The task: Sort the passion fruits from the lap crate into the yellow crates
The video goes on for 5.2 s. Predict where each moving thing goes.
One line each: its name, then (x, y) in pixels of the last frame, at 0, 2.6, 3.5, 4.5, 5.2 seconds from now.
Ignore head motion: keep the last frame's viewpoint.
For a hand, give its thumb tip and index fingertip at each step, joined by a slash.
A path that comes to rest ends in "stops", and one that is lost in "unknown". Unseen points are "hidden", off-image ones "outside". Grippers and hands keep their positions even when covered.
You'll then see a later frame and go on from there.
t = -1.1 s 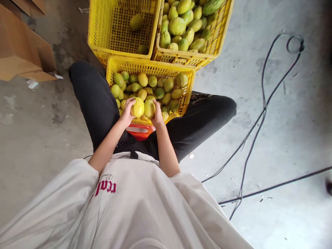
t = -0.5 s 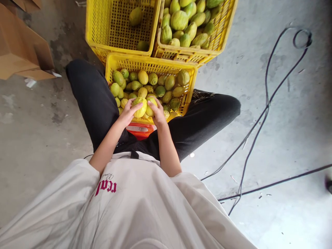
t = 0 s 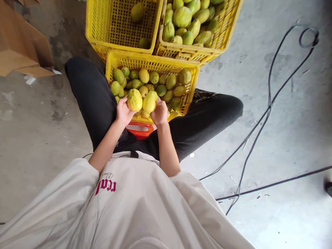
yellow passion fruit: (135, 100) outside stops
green oval passion fruit: hidden (121, 78) (121, 78) (121, 78) (126, 73)
left hand: (127, 95)/(133, 90) (93, 13)/outside (122, 101)/(124, 101) (125, 79)/(120, 71) (130, 76)/(120, 73)
right hand: (155, 92)/(147, 94) (176, 116)/(172, 110) (181, 126)/(180, 121) (177, 127)/(175, 123) (176, 128)/(174, 123)

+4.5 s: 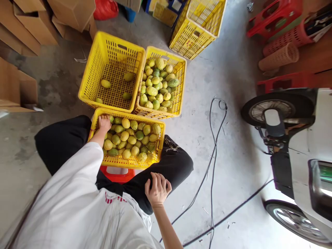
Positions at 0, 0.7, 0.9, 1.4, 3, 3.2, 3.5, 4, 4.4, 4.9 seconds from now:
large light green passion fruit: hidden hidden hidden (108, 150) (119, 157) (121, 155) (118, 156) (121, 154) (119, 156) (117, 154)
green oval passion fruit: (110, 119) (111, 118) (115, 119) (116, 135) (142, 158) (141, 156) (137, 159) (138, 157) (134, 162) (135, 158)
left hand: (110, 123)/(106, 115) (115, 122)/(106, 117) (119, 122)/(109, 118) (121, 135)/(117, 137) (114, 148)/(123, 153) (115, 148)/(124, 151) (112, 148)/(122, 151) (117, 152)/(121, 149) (117, 152)/(121, 148) (113, 151)/(118, 150)
right hand: (152, 177)/(150, 173) (151, 177)/(150, 173) (151, 177)/(150, 171) (151, 173)/(150, 169) (140, 156)/(143, 152) (143, 155)/(141, 151) (138, 156)/(136, 153) (141, 157)/(140, 152) (130, 159)/(133, 156) (137, 155)/(136, 153)

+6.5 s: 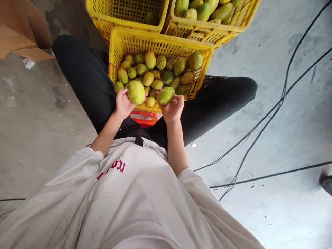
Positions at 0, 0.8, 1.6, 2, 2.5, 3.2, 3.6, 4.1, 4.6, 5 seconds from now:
left hand: (126, 82)/(135, 80) (131, 84)/(142, 81) (134, 80)/(141, 80) (136, 85)/(138, 78) (137, 86)/(136, 84) (128, 77)/(137, 81) (131, 80)/(137, 81) (129, 81)/(139, 83) (132, 83)/(139, 81) (138, 88)/(138, 80)
right hand: (171, 87)/(169, 89) (175, 88)/(169, 89) (166, 88)/(164, 90) (167, 86)/(164, 89) (165, 88)/(164, 90) (159, 89)/(161, 91) (166, 89)/(163, 91) (161, 90)/(161, 92) unknown

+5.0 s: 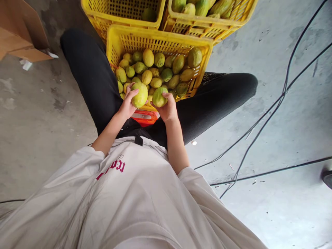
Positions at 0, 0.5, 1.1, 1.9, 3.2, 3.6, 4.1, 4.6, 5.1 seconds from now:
left hand: (137, 87)/(136, 78) (133, 83)/(139, 82) (135, 82)/(138, 83) (130, 86)/(136, 81) (134, 85)/(139, 86) (133, 84)/(142, 83) (138, 86)/(139, 84) (131, 81)/(140, 82) (132, 83)/(136, 84)
right hand: (159, 90)/(161, 91) (162, 87)/(162, 90) (158, 87)/(160, 90) (162, 87)/(161, 88) (159, 89)/(162, 87) (164, 86)/(162, 87) (167, 86)/(163, 88) (162, 87)/(161, 86) (163, 89)/(163, 89)

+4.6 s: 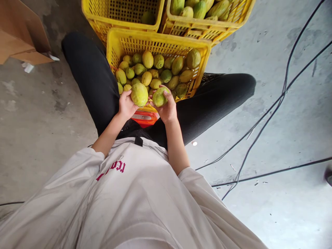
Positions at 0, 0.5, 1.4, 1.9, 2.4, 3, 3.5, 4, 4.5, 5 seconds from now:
green oval passion fruit: (161, 97) (160, 94) (159, 98) (158, 99) (156, 97) (157, 96) (157, 98) (157, 97) (154, 101) (157, 100)
left hand: (131, 83)/(140, 83) (132, 84)/(136, 85) (139, 85)/(140, 81) (134, 90)/(138, 83) (142, 88)/(141, 81) (139, 89)/(138, 86) (139, 90)/(142, 84) (137, 90)/(140, 84) (143, 91)/(141, 87) (142, 93)/(140, 78)
right hand: (161, 88)/(160, 87) (162, 90)/(163, 90) (164, 86)/(161, 89) (166, 87)/(161, 89) (154, 92)/(155, 89) (156, 94)/(159, 87) (149, 101)/(156, 90) (155, 91)/(158, 89) (149, 97)/(153, 92) (153, 94)/(156, 91)

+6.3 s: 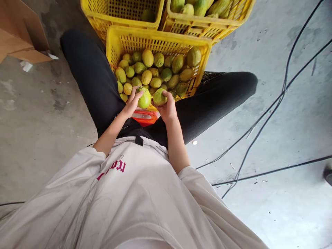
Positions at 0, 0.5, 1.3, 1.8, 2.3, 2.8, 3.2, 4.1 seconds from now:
large light green passion fruit: (144, 98) (144, 98) (144, 99) (143, 99) (143, 100) (138, 99) (140, 98) (135, 101)
right hand: (161, 89)/(160, 92) (159, 90)/(162, 89) (160, 86)/(160, 90) (156, 88)/(159, 92) (155, 92)/(159, 92) (152, 94)/(156, 93) (160, 89)/(162, 90) (161, 86)/(162, 85)

